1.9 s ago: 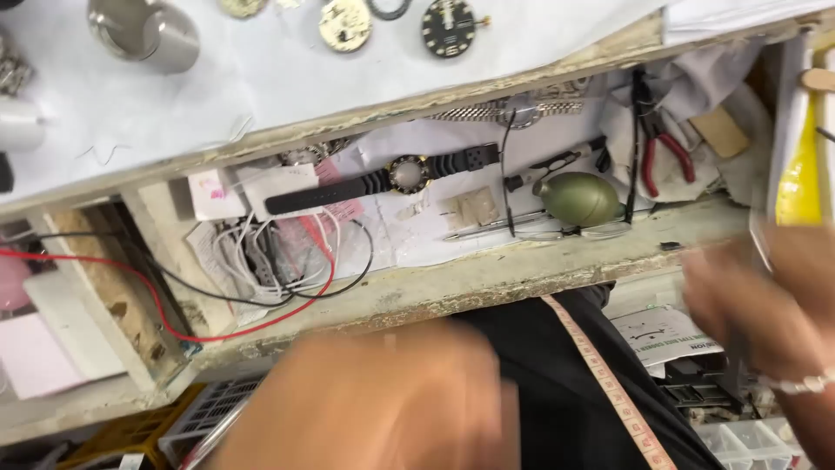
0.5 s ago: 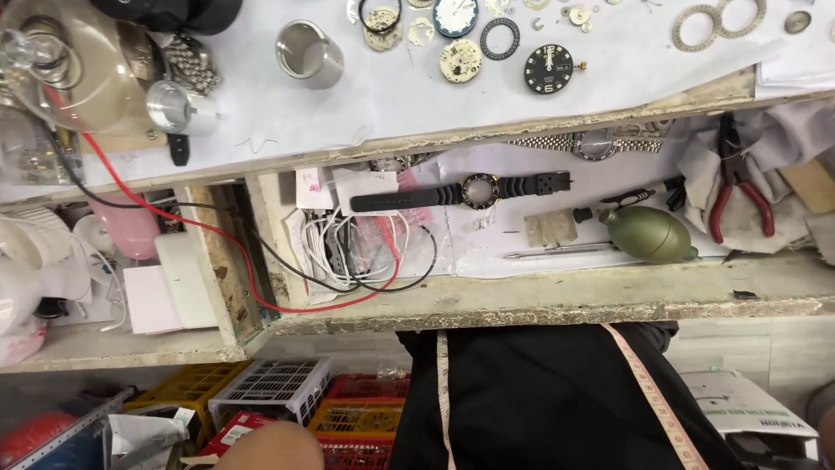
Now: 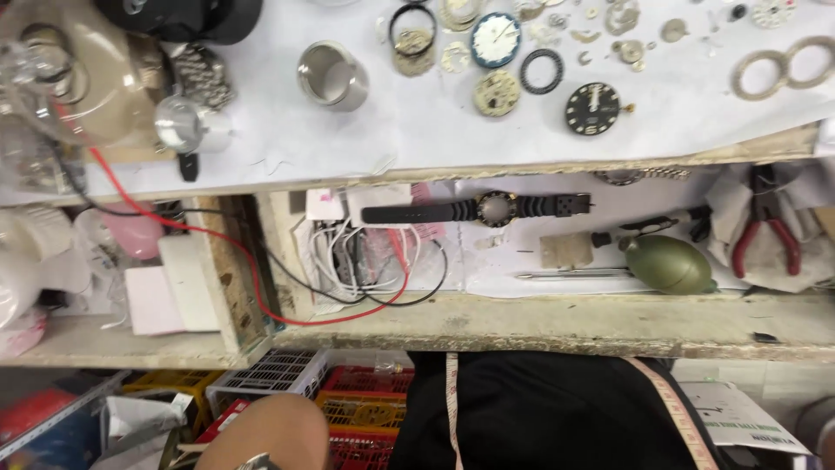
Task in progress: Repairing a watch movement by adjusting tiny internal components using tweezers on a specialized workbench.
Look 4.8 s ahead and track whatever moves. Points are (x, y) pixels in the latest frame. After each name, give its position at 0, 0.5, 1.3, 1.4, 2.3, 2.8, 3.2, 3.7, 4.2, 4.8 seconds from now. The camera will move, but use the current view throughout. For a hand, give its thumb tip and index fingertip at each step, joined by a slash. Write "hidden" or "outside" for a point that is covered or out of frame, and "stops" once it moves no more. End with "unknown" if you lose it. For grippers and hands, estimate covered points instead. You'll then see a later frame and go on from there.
steel tweezers: hidden outside (782, 245) (780, 247) (714, 267) (664, 237) (661, 235) (662, 234) (674, 251) (672, 247)

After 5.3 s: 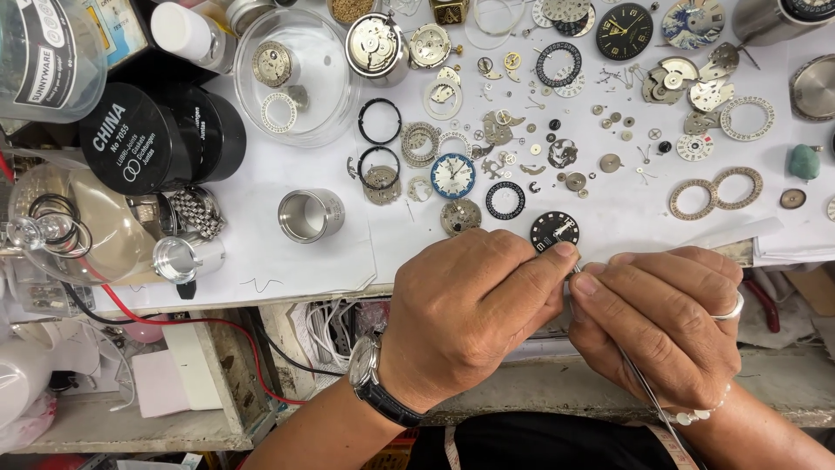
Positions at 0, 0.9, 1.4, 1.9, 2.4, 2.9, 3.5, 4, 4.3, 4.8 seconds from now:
steel tweezers: (628, 358) (632, 351) (638, 355) (634, 355) (648, 356) (705, 370) (693, 361) (689, 364) (675, 364) (682, 358)
left hand: (554, 256)/(566, 251) (553, 255)/(531, 233) (558, 255)/(534, 228) (556, 255)/(530, 231) (553, 255)/(550, 211) (547, 258)/(529, 209) (542, 262)/(526, 210) (550, 260)/(527, 213) (576, 249)/(539, 219) (572, 246)/(532, 221)
right hand: (586, 281)/(581, 284) (581, 293)/(589, 285) (584, 293)/(587, 277) (580, 299)/(583, 279) (585, 306)/(603, 287) (658, 348)/(666, 296) (646, 324)/(649, 295) (641, 320)/(647, 296) (622, 306)/(647, 297) (623, 319)/(644, 287)

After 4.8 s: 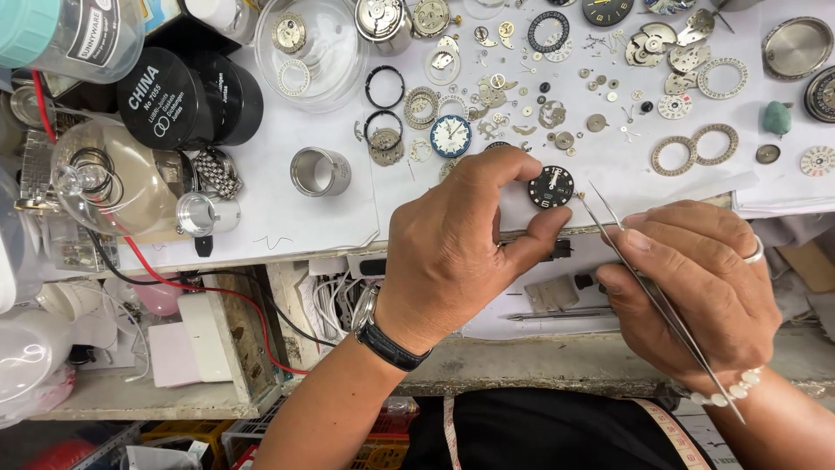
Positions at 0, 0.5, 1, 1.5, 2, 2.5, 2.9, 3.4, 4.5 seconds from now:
watch movement with black dial: (551, 187) (536, 188) (534, 187) (550, 188) stops
steel tweezers: (663, 303) (662, 302) (668, 304) (653, 318) (629, 300) stops
left hand: (562, 204)/(523, 173) (530, 210)/(511, 168) (522, 212)/(503, 168) (557, 206)/(527, 171) (553, 212)/(523, 173) (553, 209)/(525, 174) (553, 209)/(526, 173) (554, 211)/(525, 174) (549, 204)/(538, 177)
right hand: (609, 271)/(628, 239) (619, 261)/(635, 244) (625, 264)/(636, 247) (607, 270)/(614, 255) (597, 245)/(595, 247) (593, 242)/(592, 245) stops

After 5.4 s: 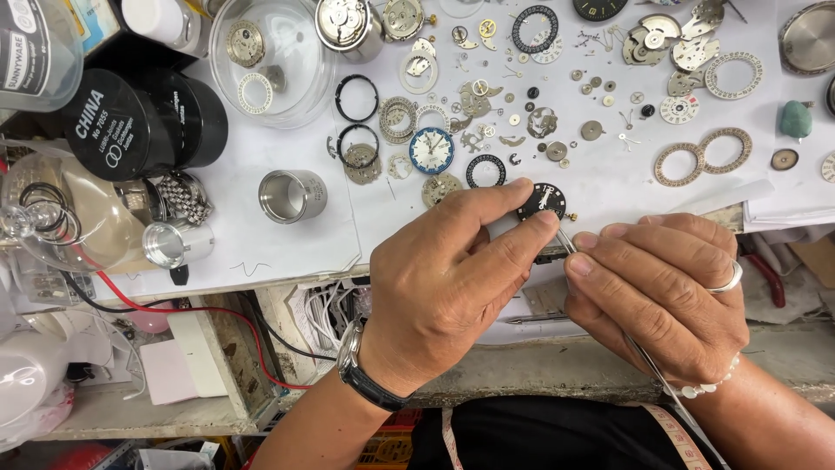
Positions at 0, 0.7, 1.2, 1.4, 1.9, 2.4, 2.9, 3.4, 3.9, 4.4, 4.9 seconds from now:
steel tweezers: (633, 339) (638, 342) (666, 342) (675, 342) (671, 339) (640, 332) (616, 317) (614, 314) (613, 314) (624, 337) (625, 337)
left hand: (521, 223)/(551, 216) (545, 232)/(531, 205) (541, 231)/(508, 186) (527, 236)/(489, 179) (524, 234)/(488, 185) (542, 226)/(512, 196) (542, 230)/(509, 189) (547, 231)/(506, 183) (548, 224)/(516, 199) (530, 217)/(560, 222) (532, 216)/(559, 222)
right hand: (579, 258)/(579, 263) (581, 268)/(589, 270) (609, 292)/(620, 278) (619, 299)/(635, 279) (616, 293)/(627, 279) (594, 274)/(601, 276) (580, 261)/(580, 260) (578, 261)/(576, 258) (577, 260)/(577, 257) (582, 252)/(577, 256) (582, 251)/(578, 257)

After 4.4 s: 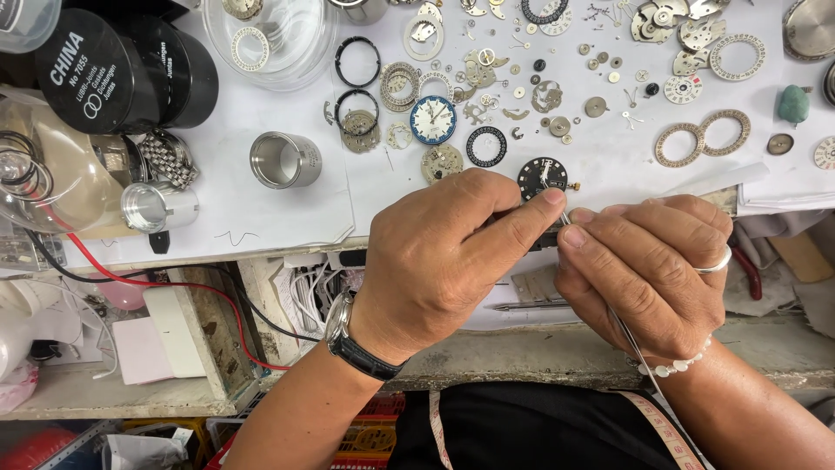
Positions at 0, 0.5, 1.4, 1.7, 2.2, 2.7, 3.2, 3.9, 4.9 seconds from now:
steel tweezers: (613, 313) (614, 314) (652, 305) (651, 303) (653, 313) (619, 305) (608, 297) stops
left hand: (526, 191)/(557, 194) (529, 191)/(557, 194) (526, 211)/(499, 140) (523, 205)/(499, 138) (542, 206)/(510, 159) (548, 212)/(516, 159) (536, 203)/(510, 157) (537, 204)/(514, 160) (528, 201)/(540, 197)
right hand: (576, 230)/(571, 233) (575, 228)/(572, 233) (611, 264)/(623, 249) (608, 260)/(620, 246) (614, 270)/(618, 249) (581, 244)/(587, 237) (577, 245)/(581, 243) stops

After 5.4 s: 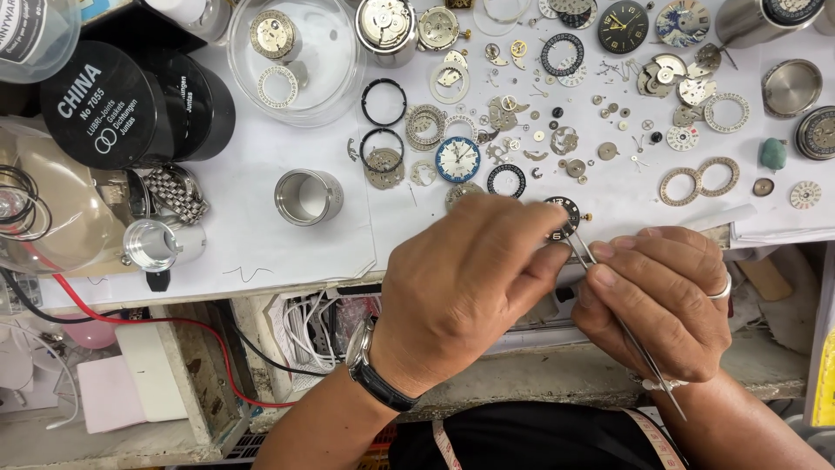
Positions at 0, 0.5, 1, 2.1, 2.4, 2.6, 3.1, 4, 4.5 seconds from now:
watch movement with black dial: (557, 218) (556, 221) (550, 222) (565, 236) (566, 229) (569, 227) (565, 225) (560, 233) (559, 232)
steel tweezers: (624, 322) (687, 334) (687, 330) (698, 341) (676, 345) (662, 336) (660, 333) (705, 328) (695, 330)
left hand: (563, 236)/(554, 219) (556, 241)/(537, 203) (540, 246)/(522, 204) (550, 256)/(543, 214) (549, 250)/(540, 219) (552, 249)/(535, 225) (548, 248)/(539, 218) (558, 254)/(531, 209) (548, 254)/(525, 216)
right hand: (589, 283)/(600, 274) (640, 292)/(655, 269) (636, 287)/(648, 267) (649, 300)/(666, 280) (622, 283)/(628, 282) (610, 275)/(617, 278) (607, 278)/(615, 275) (682, 333)/(683, 286) (649, 296)/(667, 262)

